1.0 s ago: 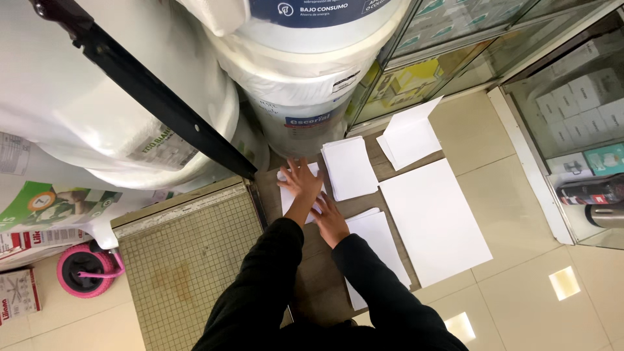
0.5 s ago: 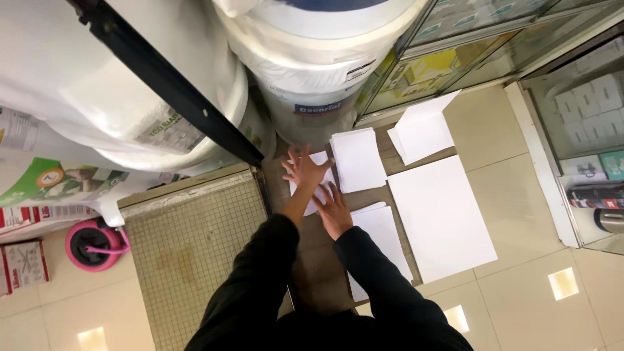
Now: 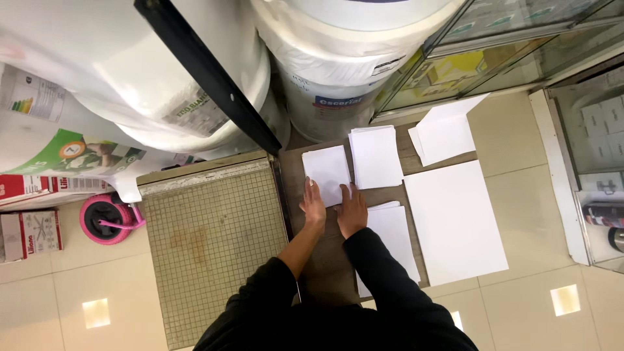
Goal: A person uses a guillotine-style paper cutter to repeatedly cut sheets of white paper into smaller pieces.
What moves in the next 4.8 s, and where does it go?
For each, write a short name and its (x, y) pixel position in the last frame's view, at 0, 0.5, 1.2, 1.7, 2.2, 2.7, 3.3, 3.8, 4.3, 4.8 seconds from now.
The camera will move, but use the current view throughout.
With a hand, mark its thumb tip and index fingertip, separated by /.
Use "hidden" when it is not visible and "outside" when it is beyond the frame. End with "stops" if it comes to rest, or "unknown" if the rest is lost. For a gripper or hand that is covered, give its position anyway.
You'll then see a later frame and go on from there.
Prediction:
white paper sheet: (389, 244) (389, 244) (389, 244) (389, 244) (389, 244) (389, 244) (389, 244) (389, 244) (377, 249) (378, 247)
left hand: (312, 181)/(305, 178) (336, 230)/(329, 222) outside outside outside (451, 340)/(451, 327) (427, 315)/(419, 289) (389, 272)/(384, 258) (392, 266)/(382, 264) (395, 264)/(381, 262)
right hand: (335, 207)/(341, 183) (339, 194)/(341, 180) (354, 185)/(358, 181) (400, 211)/(403, 206) (405, 234)/(401, 232) (466, 237)/(452, 231) (418, 252)/(419, 249) (400, 279)/(418, 260) (401, 265)/(411, 250) (405, 278)/(415, 259)

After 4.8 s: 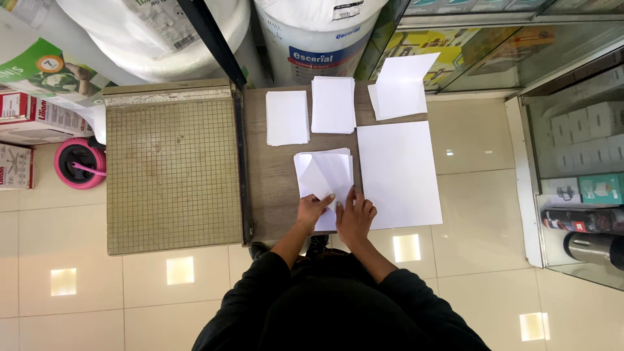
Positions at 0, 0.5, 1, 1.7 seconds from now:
white paper sheet: (325, 183) (324, 181) (322, 184) (244, 172)
left hand: (335, 196)/(326, 198) (334, 194)/(314, 191) (340, 201)/(324, 190) (213, 186)/(206, 180)
right hand: (339, 203)/(351, 188) (346, 192)/(352, 185) (332, 202)/(341, 194) (263, 178)/(283, 139)

